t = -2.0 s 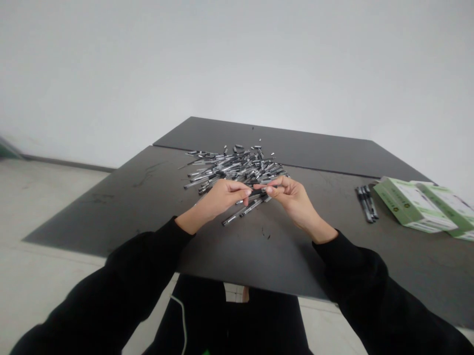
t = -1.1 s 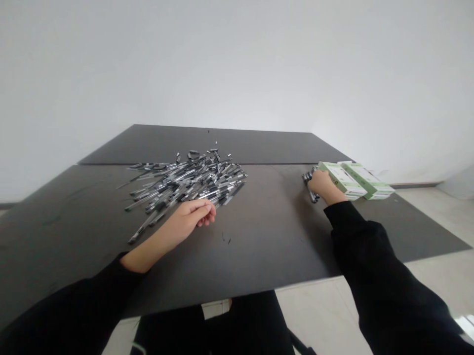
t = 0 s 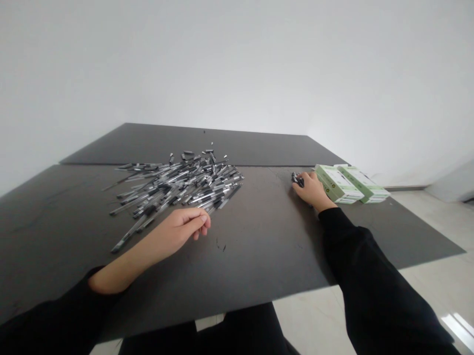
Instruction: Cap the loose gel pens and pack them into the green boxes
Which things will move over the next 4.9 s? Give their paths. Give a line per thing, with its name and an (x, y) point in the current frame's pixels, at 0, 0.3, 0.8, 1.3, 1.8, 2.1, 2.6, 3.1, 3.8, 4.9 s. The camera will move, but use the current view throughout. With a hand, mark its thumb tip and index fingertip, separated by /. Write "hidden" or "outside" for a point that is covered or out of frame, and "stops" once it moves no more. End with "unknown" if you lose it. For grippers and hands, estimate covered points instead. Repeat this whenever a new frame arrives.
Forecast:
clear gel pen with black grip: hidden hidden hidden (188, 229) (188, 229) (191, 230) (186, 224) (145, 220) (150, 210) (183, 197)
thin ink refill: hidden hidden hidden hidden hidden hidden hidden hidden (207, 188) (225, 150)
left hand: (210, 218)/(206, 232) (210, 218)/(206, 232) (208, 217)/(206, 231) (183, 196)/(186, 207) (181, 199)/(184, 209) (197, 225)/(189, 227) (196, 226)/(185, 234) (161, 189)/(171, 192) (165, 186)/(170, 193) (186, 199)/(197, 202)
right hand: (294, 184)/(296, 179) (305, 181)/(299, 177) (305, 185)/(302, 179) (300, 181)/(294, 177) (204, 221)/(197, 221) (206, 220)/(199, 225) (214, 217)/(204, 221) (211, 187)/(205, 190) (207, 191)/(205, 196) (218, 148)/(227, 150)

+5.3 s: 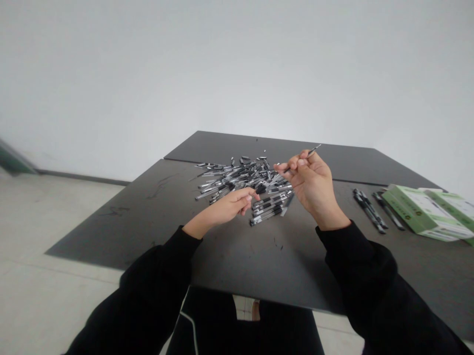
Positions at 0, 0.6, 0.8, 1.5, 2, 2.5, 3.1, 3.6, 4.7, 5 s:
thin ink refill: (302, 159) (302, 159) (299, 161) (245, 186) hidden hidden hidden hidden hidden hidden
small silver pen tip: hidden hidden hidden hidden (254, 206) (258, 195) (271, 173) (267, 180) (263, 182) (262, 183)
left hand: (252, 197)/(258, 201) (253, 197)/(259, 203) (254, 198)/(260, 204) (246, 186)/(250, 191) (246, 184)/(250, 192) (246, 185)/(249, 193) (251, 192)/(254, 201) (255, 197)/(255, 199) (252, 193)/(248, 200) (249, 187)/(249, 199)
right hand: (296, 158)/(303, 160) (295, 158)/(302, 160) (293, 159)/(301, 161) (264, 202)/(259, 205) (258, 207)/(254, 210) (263, 197)/(257, 198) (274, 171)/(271, 171) (265, 181)/(265, 181) (261, 181)/(262, 183) (259, 184)/(260, 185)

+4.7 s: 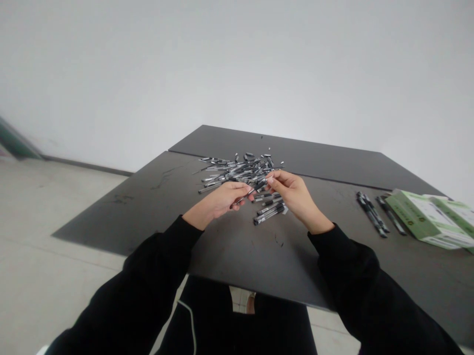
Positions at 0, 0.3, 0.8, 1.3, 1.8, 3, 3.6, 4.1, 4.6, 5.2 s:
black pen cap: hidden hidden hidden hidden hidden hidden (291, 181) (294, 174) (288, 180) (281, 186)
left hand: (255, 189)/(251, 196) (253, 183)/(252, 195) (252, 185)/(253, 198) (259, 188)/(259, 199) (249, 181)/(252, 188) (250, 185)/(252, 194) (250, 185)/(251, 194) (250, 187)/(251, 196) (260, 193)/(259, 204) (262, 196)/(261, 207)
right hand: (266, 178)/(266, 180) (263, 180)/(264, 182) (263, 180)/(264, 182) (269, 175)/(270, 180) (292, 174)/(293, 162) unknown

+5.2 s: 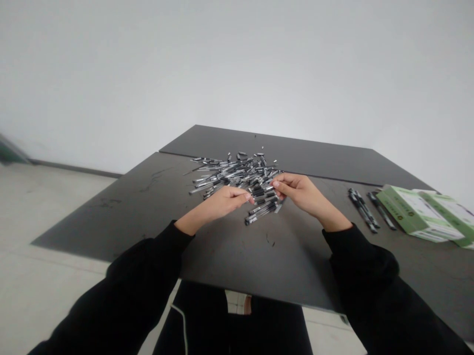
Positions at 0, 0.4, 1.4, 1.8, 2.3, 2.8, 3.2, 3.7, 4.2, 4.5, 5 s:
clear gel pen with black grip: (244, 197) (250, 195) (359, 202) hidden hidden hidden hidden hidden hidden hidden hidden
left hand: (253, 195)/(253, 206) (250, 196)/(252, 205) (258, 201)/(259, 216) (255, 200)/(255, 215) (257, 204)/(255, 220) (258, 209)/(254, 223) (258, 210)/(253, 223) (255, 210)/(251, 223) (255, 211)/(250, 224) (255, 211)/(252, 223) (252, 204)/(248, 214)
right hand: (271, 183)/(272, 190) (265, 185)/(266, 188) (352, 201)/(354, 207) (364, 201)/(359, 200) (372, 200)/(368, 206) (367, 201)/(364, 210) (368, 201)/(365, 211) (380, 204)/(373, 209) (368, 203)/(382, 215) (349, 203)/(378, 210) (355, 203)/(366, 196)

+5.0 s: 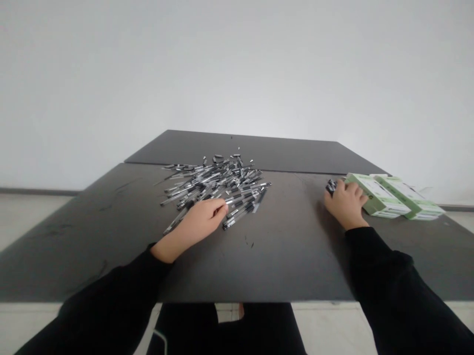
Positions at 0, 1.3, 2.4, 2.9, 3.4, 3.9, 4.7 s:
clear gel pen with black grip: (239, 216) (242, 210) (245, 203) (244, 204) (245, 210) (241, 203) (235, 201)
thin ink refill: hidden (282, 185) (270, 183) (293, 175) (289, 178) (252, 191) hidden
thin ink refill: hidden (277, 189) (263, 186) (294, 176) (292, 178) (270, 186) (271, 206)
left hand: (228, 208)/(225, 218) (236, 214)/(233, 219) (246, 213)/(242, 220) (242, 214)/(240, 222) (242, 217)/(239, 226) (239, 209)/(236, 218) (235, 205)/(232, 214)
right hand: (325, 193)/(334, 186) (279, 189)/(276, 198) (258, 180)/(253, 188) (288, 167)/(285, 178) (287, 167)/(284, 180) (268, 179)/(265, 185) (271, 193)/(266, 191)

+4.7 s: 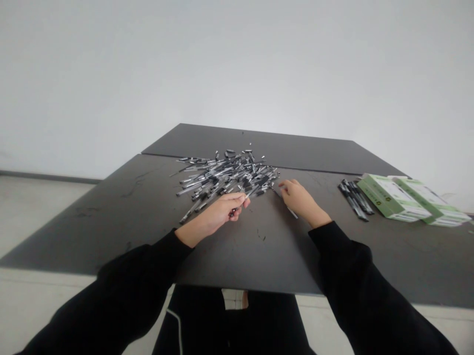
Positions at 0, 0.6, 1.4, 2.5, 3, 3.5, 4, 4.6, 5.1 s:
clear gel pen with black grip: (248, 195) (248, 198) (251, 197) (250, 198) (253, 196) (244, 196) (245, 198) (244, 206) (243, 196)
small silver pen tip: hidden (272, 183) (280, 172) (285, 170) (275, 178) (264, 183) (264, 185) (263, 188) (262, 184)
right hand: (282, 190)/(277, 188) (275, 185)/(270, 188) (282, 168)/(280, 168) (285, 169)/(284, 168) (277, 175)/(275, 177) (265, 182)/(266, 188) (263, 183)/(265, 190) (260, 185)/(263, 191) (261, 178)/(264, 185)

